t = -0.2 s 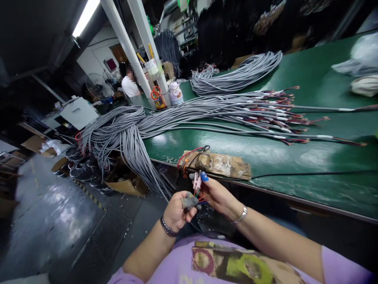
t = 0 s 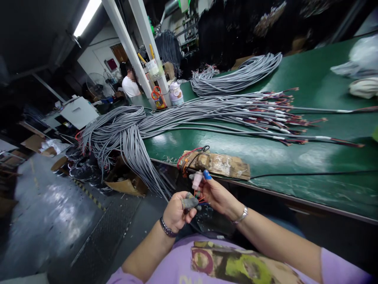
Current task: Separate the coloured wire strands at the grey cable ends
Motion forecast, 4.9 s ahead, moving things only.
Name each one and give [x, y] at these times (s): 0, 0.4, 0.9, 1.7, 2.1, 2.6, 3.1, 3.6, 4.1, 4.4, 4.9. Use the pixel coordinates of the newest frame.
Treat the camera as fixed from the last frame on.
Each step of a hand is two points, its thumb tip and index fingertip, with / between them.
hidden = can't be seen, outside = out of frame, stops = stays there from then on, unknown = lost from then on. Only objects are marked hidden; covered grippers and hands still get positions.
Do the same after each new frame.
left hand: [197, 199]/[193, 203] [195, 198]/[193, 205] [195, 195]/[194, 201] [193, 197]/[192, 202] [193, 195]/[193, 200] [195, 196]/[194, 202] [192, 196]/[192, 201] [194, 195]/[194, 201] [189, 196]/[190, 201] [191, 193]/[192, 199] [193, 195]/[193, 200]

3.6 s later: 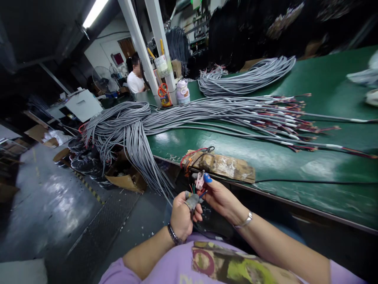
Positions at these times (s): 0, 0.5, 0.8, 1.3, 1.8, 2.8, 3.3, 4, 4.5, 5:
grey cable with coloured strands: [194, 196] [191, 196] [192, 194] [194, 196] [193, 203] [194, 206] [192, 203] [187, 201] [187, 199] [187, 198]
left hand: [196, 195]/[196, 200] [192, 195]/[192, 200] [194, 192]/[194, 198] [195, 195]/[195, 200] [195, 202]/[195, 208] [201, 206]/[200, 211] [197, 202]/[197, 208] [191, 199]/[191, 205] stops
right hand: [204, 175]/[200, 181] [203, 177]/[199, 180] [204, 175]/[198, 179] [204, 172]/[198, 177] [201, 195]/[198, 200] [196, 200]/[198, 204] [196, 197]/[200, 202] [193, 197]/[197, 203] [194, 200]/[200, 204] [208, 176]/[200, 185]

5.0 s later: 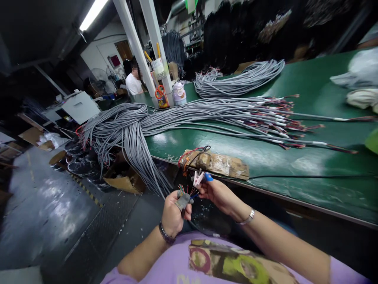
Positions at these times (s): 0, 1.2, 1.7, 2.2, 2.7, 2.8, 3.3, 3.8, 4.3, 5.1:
grey cable with coloured strands: [185, 196] [188, 194] [189, 195] [187, 192] [188, 193] [187, 194] [188, 193] [187, 199] [187, 200] [192, 193]
left hand: [188, 195]/[188, 201] [191, 193]/[190, 197] [193, 194]/[193, 198] [190, 191]/[189, 195] [191, 191]/[191, 196] [191, 192]/[190, 196] [193, 190]/[193, 196] [192, 198]/[192, 203] [193, 198]/[193, 203] [200, 192]/[199, 198]
right hand: [205, 174]/[197, 183] [201, 173]/[196, 177] [203, 172]/[199, 179] [203, 172]/[196, 177] [201, 171]/[195, 175] [201, 171]/[196, 175] [201, 170]/[196, 174] [199, 187]/[195, 194] [204, 184]/[199, 192] [201, 172]/[194, 178]

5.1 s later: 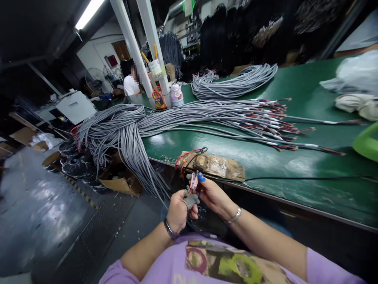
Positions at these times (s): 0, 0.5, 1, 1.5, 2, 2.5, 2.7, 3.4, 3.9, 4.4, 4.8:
grey cable with coloured strands: [189, 195] [186, 202] [186, 203] [182, 202] [184, 202] [179, 200] [177, 197] [186, 191] [185, 196] [182, 192] [185, 195]
left hand: [197, 195]/[196, 201] [192, 202]/[191, 207] [192, 203]/[192, 207] [189, 201]/[188, 205] [190, 201]/[190, 208] [185, 199]/[185, 203] [182, 197]/[182, 200] [192, 190]/[190, 197] [189, 195]/[188, 202] [187, 192]/[186, 196] [189, 194]/[188, 200]
right hand: [198, 174]/[191, 180] [197, 200]/[198, 203] [194, 200]/[196, 203] [191, 197]/[196, 202] [188, 196]/[192, 200] [188, 195]/[193, 201] [190, 200]/[195, 205] [198, 174]/[191, 179] stops

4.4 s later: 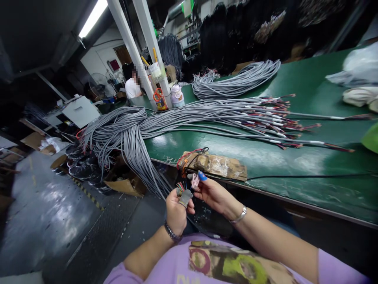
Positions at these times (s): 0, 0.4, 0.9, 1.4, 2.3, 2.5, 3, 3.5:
bunch of grey cables: hidden hidden hidden hidden [213, 129] [213, 129] [203, 140] [231, 139]
left hand: [188, 192]/[188, 196] [190, 194]/[190, 200] [186, 191]/[184, 193] [191, 196]/[190, 197] [167, 151]/[167, 146] [168, 138]/[165, 132] [183, 144]/[179, 137] [216, 143]/[216, 133]
right hand: [198, 174]/[193, 178] [200, 173]/[195, 179] [199, 173]/[193, 178] [201, 173]/[195, 179] [228, 146]/[229, 149] [227, 150]/[224, 153] [228, 146]/[228, 153] [229, 146]/[226, 146]

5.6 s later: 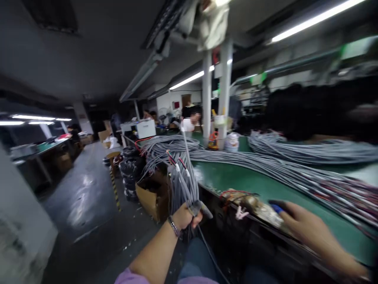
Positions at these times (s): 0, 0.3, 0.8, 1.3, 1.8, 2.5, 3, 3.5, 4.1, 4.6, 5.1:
bunch of grey cables: [188, 193] [230, 214] [174, 194] [212, 213] [217, 219] [235, 228] [248, 233] [258, 225] [246, 229] [238, 223] [220, 218]
left hand: [198, 201]/[203, 220] [231, 226]/[219, 239] [181, 201]/[187, 208] [232, 226]/[239, 234] [225, 233]/[221, 246] [231, 255]/[226, 260] [231, 262]/[223, 259] unknown
right hand: [279, 214]/[272, 211] [251, 197]/[239, 197] [318, 212]/[314, 235] [233, 232]/[232, 238] [230, 226]/[223, 215] [246, 225]/[230, 221] [245, 222]/[231, 222] [251, 223]/[243, 236] [241, 230]/[231, 237] [233, 225]/[232, 243] [226, 221]/[214, 218]

